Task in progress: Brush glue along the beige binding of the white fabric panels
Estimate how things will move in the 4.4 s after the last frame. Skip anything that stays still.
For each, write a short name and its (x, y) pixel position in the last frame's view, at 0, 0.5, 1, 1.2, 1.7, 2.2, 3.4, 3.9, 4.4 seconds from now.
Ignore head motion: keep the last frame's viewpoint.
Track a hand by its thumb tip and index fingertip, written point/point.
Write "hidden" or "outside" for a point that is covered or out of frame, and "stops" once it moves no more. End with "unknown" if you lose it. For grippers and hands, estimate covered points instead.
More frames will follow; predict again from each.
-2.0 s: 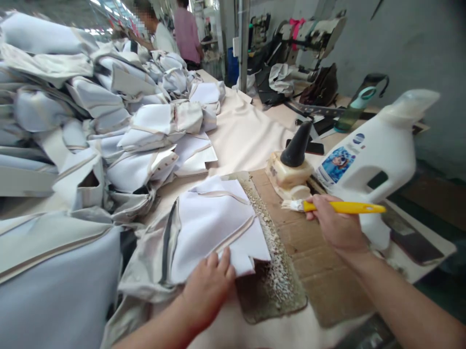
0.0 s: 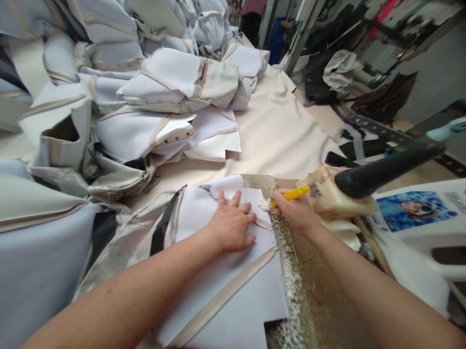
yellow-handled glue brush: (288, 197) (277, 182) (300, 217) (293, 220) (314, 237) (311, 244) (309, 264) outside outside
white fabric panel with beige binding: (211, 262) (212, 263) (208, 262) (209, 264) (208, 265) (209, 259) (202, 257) stops
left hand: (256, 237)/(256, 219) (256, 238)/(257, 219) (255, 238)/(257, 219) (256, 238)/(257, 219) (255, 239)/(257, 220) (255, 239)/(257, 220) (261, 283)/(267, 263) (261, 284)/(266, 266) (261, 286)/(265, 268)
right hand: (276, 196)/(278, 209) (269, 182)/(269, 193) (285, 212)/(282, 223) (282, 211)/(283, 223) (291, 228)/(290, 241) (293, 238)/(290, 251) (292, 252)/(290, 265) (312, 332)/(309, 345) (311, 326)/(307, 339)

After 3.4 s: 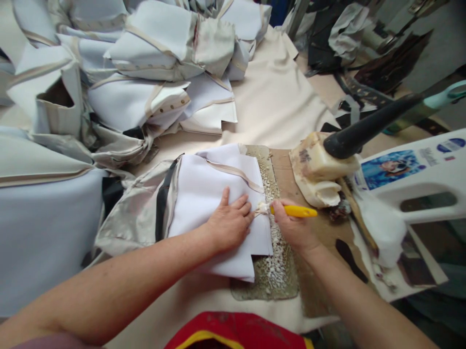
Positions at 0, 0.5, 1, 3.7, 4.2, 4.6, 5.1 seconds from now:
yellow-handled glue brush: (290, 210) (312, 274) (311, 264) hidden hidden (311, 247) (263, 230)
white fabric panel with beige binding: (200, 211) (200, 213) (199, 213) outside stops
white fabric panel with beige binding: (167, 39) (167, 39) (167, 39) (161, 35) hidden (148, 163) (202, 228)
left hand: (251, 229)/(257, 216) (250, 230)/(255, 218) (250, 231)/(255, 220) (144, 56)/(138, 54) unknown
right hand: (277, 201)/(274, 213) (288, 255)/(285, 265) (287, 250)/(283, 261) unknown

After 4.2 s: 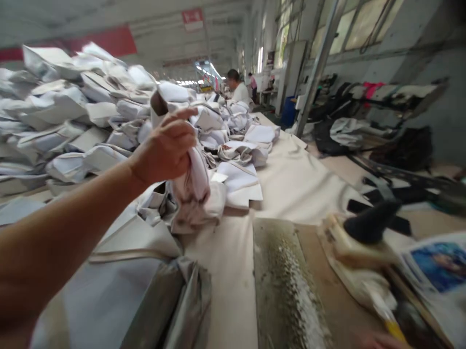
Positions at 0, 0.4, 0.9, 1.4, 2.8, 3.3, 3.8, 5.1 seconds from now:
yellow-handled glue brush: hidden outside (300, 330) outside outside outside outside (335, 292)
white fabric panel with beige binding: (188, 174) (211, 238) (237, 306) (252, 321) (251, 323) (247, 323) (247, 324) (244, 319)

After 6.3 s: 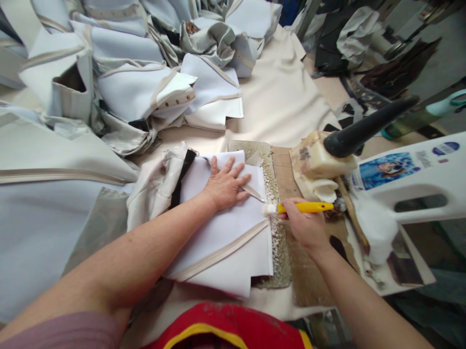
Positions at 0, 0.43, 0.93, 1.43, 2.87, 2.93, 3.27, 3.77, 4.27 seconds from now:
yellow-handled glue brush: (301, 207) (312, 224) (299, 231) (298, 281) (365, 229) (353, 209) (272, 149) (268, 140) (263, 135)
white fabric panel with beige binding: (211, 218) (209, 216) (206, 215) (206, 215) (217, 208) (218, 207) (215, 206) (216, 201) (217, 203)
left hand: (249, 195)/(250, 178) (258, 227)/(258, 211) (251, 255)/(257, 236) (253, 259)/(257, 238) unknown
right hand: (286, 203)/(283, 209) (294, 219)/(289, 225) (288, 228)/(283, 238) (287, 276)/(281, 282) (350, 209)/(333, 209) (340, 193)/(325, 194) (264, 144)/(262, 155) (261, 141)/(260, 151) (258, 137)/(257, 147)

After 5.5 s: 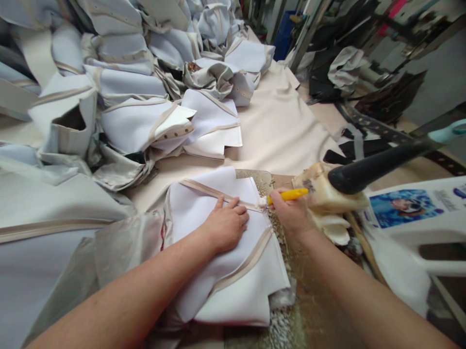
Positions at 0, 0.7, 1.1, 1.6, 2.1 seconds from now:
yellow-handled glue brush: (285, 197) (306, 246) (316, 273) (330, 307) (330, 299)
white fabric panel with beige binding: (215, 247) (212, 241) (210, 239) (211, 237) (214, 241)
left hand: (246, 227)/(249, 222) (267, 275)/(264, 262) stops
right hand: (277, 197)/(276, 209) (289, 233)/(290, 247) (298, 255)/(298, 272) (309, 288)/(310, 308) (316, 288)/(311, 299)

